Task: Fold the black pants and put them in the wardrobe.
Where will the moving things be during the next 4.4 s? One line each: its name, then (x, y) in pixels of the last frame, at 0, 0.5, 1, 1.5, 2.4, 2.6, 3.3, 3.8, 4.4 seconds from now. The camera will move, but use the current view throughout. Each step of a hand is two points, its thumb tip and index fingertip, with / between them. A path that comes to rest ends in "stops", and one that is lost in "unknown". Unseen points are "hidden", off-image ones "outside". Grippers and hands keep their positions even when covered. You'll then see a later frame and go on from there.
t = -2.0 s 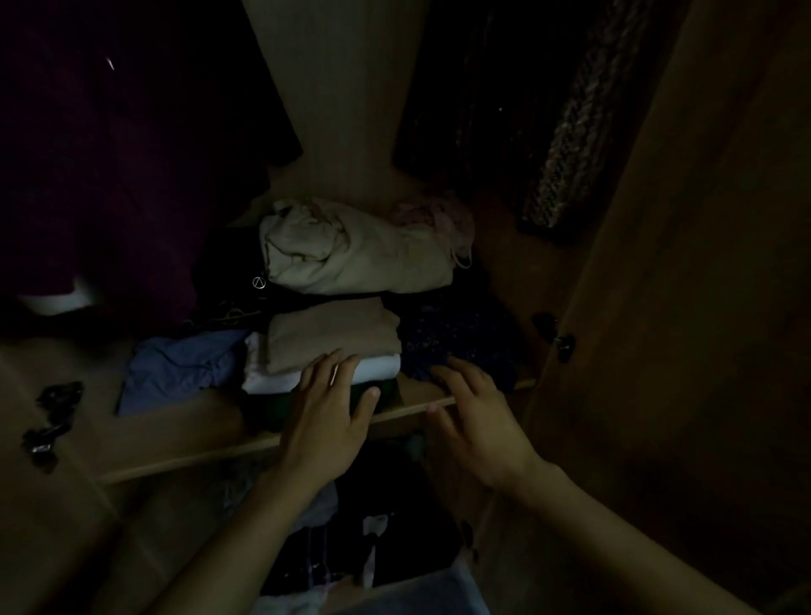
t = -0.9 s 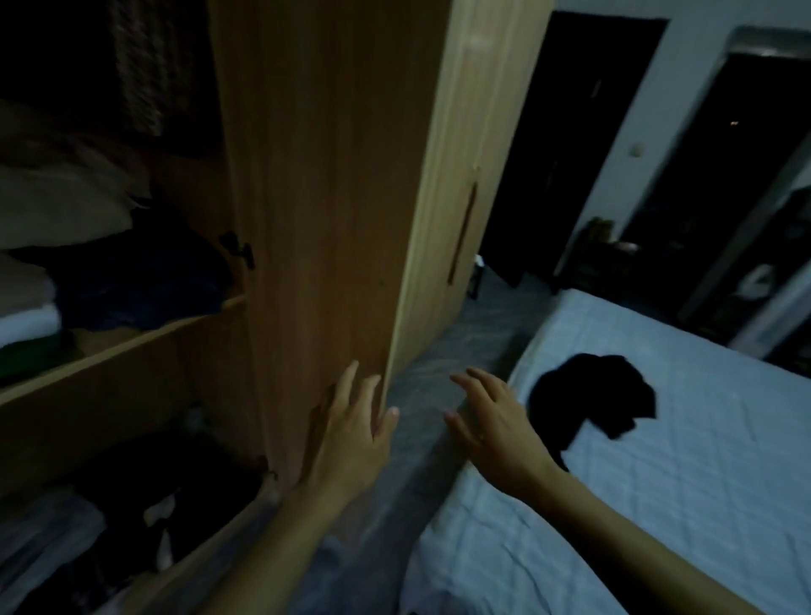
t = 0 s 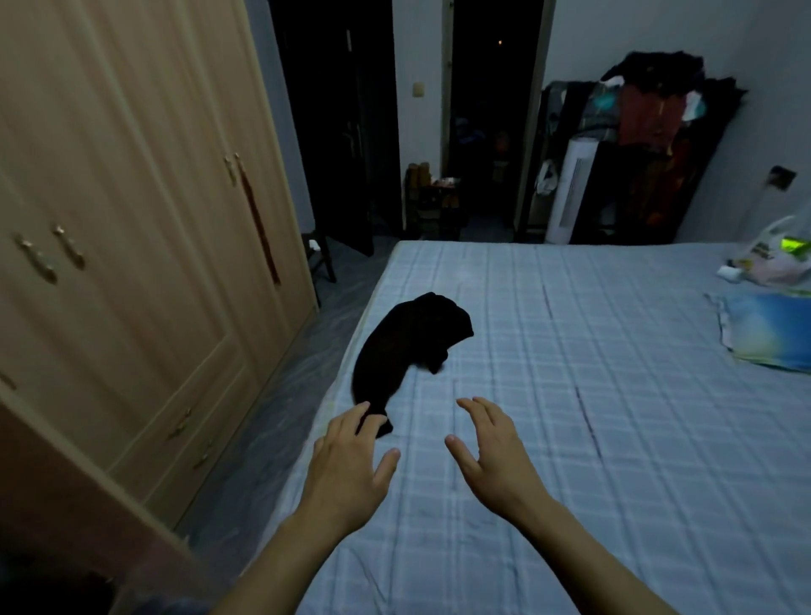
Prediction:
black pants: (403, 340) (403, 340) (403, 340) (403, 340) (416, 333) (425, 331) (461, 385) (460, 402) (459, 396)
left hand: (395, 447)/(384, 415) (423, 357)/(414, 343) (411, 324)/(407, 318) (423, 317)/(421, 313) (422, 342)/(431, 332) (427, 333)/(440, 323) (459, 376)/(463, 367) (477, 326)/(473, 311) (466, 324)/(475, 308)
right hand: (449, 434)/(460, 396) (467, 358)/(476, 333) (448, 319)/(454, 301) (444, 317)/(449, 303) (442, 345)/(443, 337) (446, 329)/(452, 332) (489, 366)/(490, 364) (491, 378)/(485, 374) (521, 385)/(568, 351)

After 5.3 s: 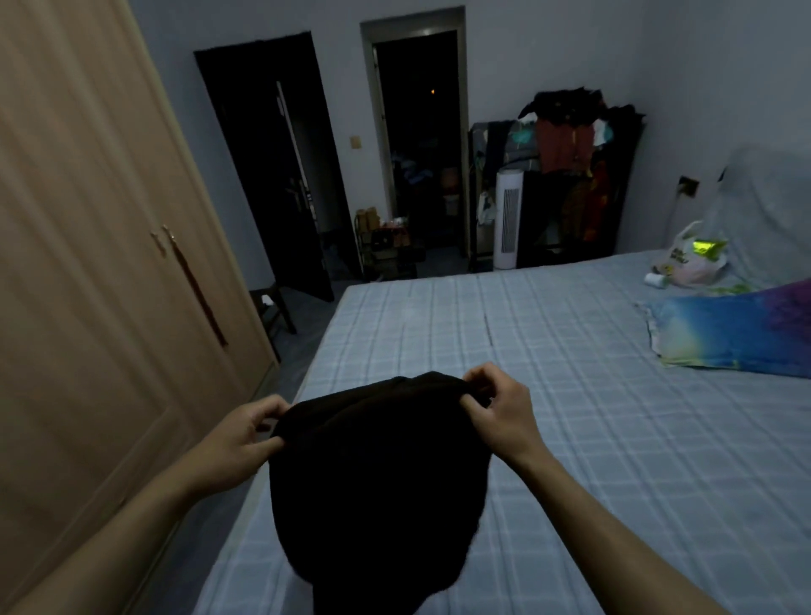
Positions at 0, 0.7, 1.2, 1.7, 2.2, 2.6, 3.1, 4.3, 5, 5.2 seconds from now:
black pants: (380, 495) (416, 500) (401, 478) (345, 453) (346, 472) (361, 460) (313, 425) (292, 240) (381, 305) (381, 318)
left hand: (297, 438)/(305, 428) (423, 393)/(437, 376) (376, 350)/(380, 346) (253, 350)/(258, 345) (294, 406)/(289, 394) (292, 336)/(287, 328) (207, 371)/(188, 362) (21, 78)/(55, 66) (323, 233)/(313, 235) (359, 244)/(348, 245)
right hand: (459, 395)/(462, 390) (435, 384)/(444, 356) (460, 499)/(461, 445) (457, 405)/(457, 410) (438, 329)/(435, 342) (476, 399)/(482, 384) (413, 352)/(405, 343) outside (422, 228)/(429, 236) (395, 234)/(397, 235)

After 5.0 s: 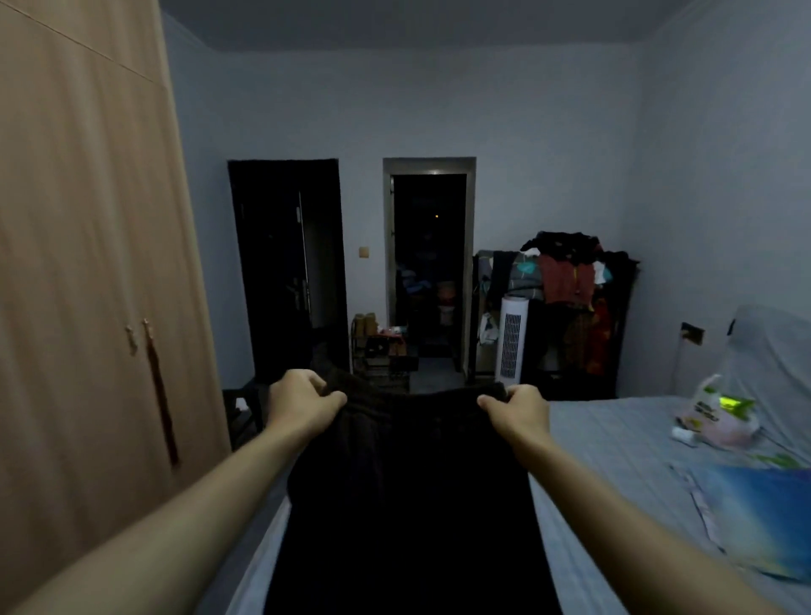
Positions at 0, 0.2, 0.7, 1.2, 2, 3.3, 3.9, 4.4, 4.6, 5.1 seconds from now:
black pants: (412, 507) (418, 548) outside outside hidden hidden (542, 505) (446, 238) (466, 339) outside
left hand: (345, 396)/(332, 398) (398, 427)/(382, 425) (333, 503)/(366, 462) outside/(225, 498) outside unknown
right hand: (477, 398)/(485, 410) (448, 414)/(451, 415) (342, 508)/(379, 473) (331, 518)/(322, 470) unknown

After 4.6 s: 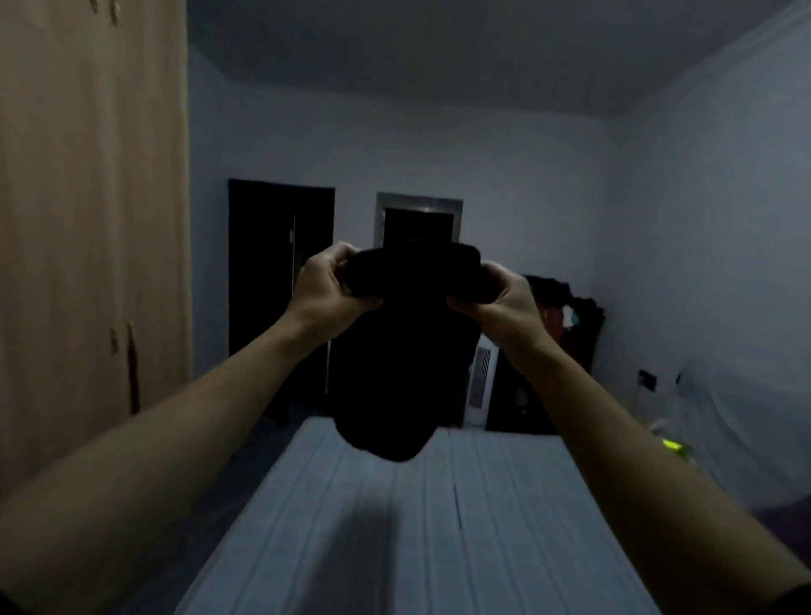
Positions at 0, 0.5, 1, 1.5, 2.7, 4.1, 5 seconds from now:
black pants: (403, 355) outside outside outside outside outside (377, 607)
left hand: (383, 305)/(367, 270) outside outside outside outside outside (347, 601)/(342, 570)
right hand: (444, 307)/(453, 277) outside outside outside outside outside (420, 603)/(431, 581)

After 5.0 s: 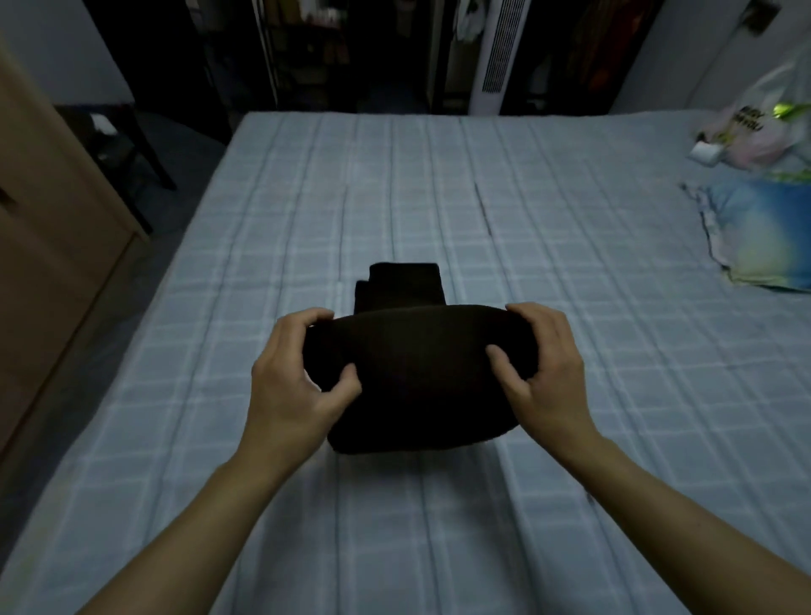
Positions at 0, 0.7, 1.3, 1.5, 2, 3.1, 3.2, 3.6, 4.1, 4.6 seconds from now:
black pants: (418, 368) (408, 309) (403, 326) (403, 326) (403, 326) (397, 380) (382, 443) outside hidden hidden
left hand: (356, 365)/(333, 316) (364, 257)/(339, 258) (399, 304)/(389, 278) (397, 309)/(388, 284) (398, 344)/(385, 310) (339, 429)/(369, 344) (323, 456)/(357, 361) unknown
right hand: (493, 347)/(511, 312) (449, 251)/(473, 244) (411, 309)/(425, 284) (412, 315)/(423, 289) (411, 339)/(420, 308) (461, 400)/(440, 350) (451, 417)/(430, 363) outside/(367, 484) unknown

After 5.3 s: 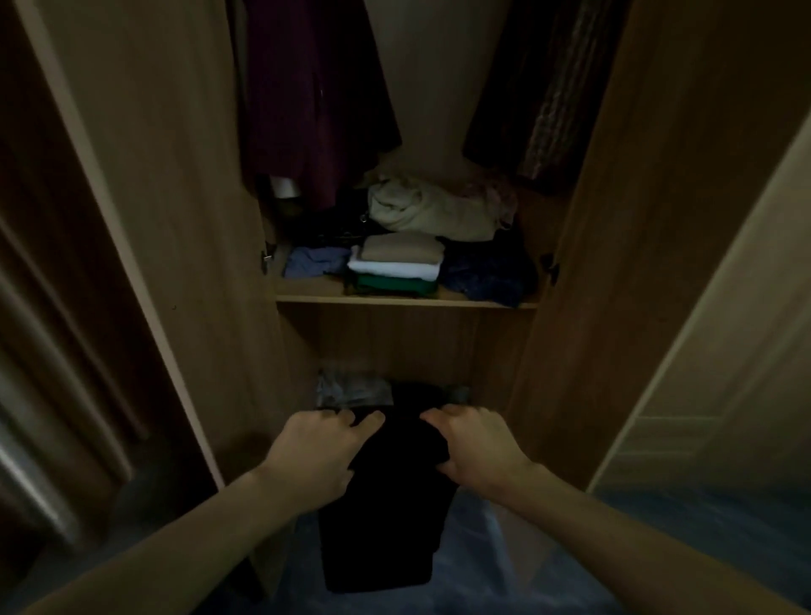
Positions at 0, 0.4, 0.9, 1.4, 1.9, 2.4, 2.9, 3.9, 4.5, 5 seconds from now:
black pants: (390, 497) (398, 438) (385, 394) (379, 404) (372, 413) (367, 364) (361, 405) stops
left hand: (365, 456)/(388, 396) (366, 434)/(386, 387) (354, 401)/(371, 366) (357, 407)/(368, 379) (362, 391)/(371, 375) (355, 389)/(360, 374) (364, 442)/(361, 427) (360, 419)/(356, 406) (364, 415)/(360, 405) (359, 380)/(356, 368)
right hand: (436, 453)/(421, 421) (437, 407)/(426, 381) (409, 365)/(402, 345) (395, 390)/(391, 374) (387, 396)/(386, 390) (382, 392)/(380, 374) (369, 437)/(373, 422) (366, 419)/(370, 406) (370, 420)/(375, 405) (368, 382)/(377, 369)

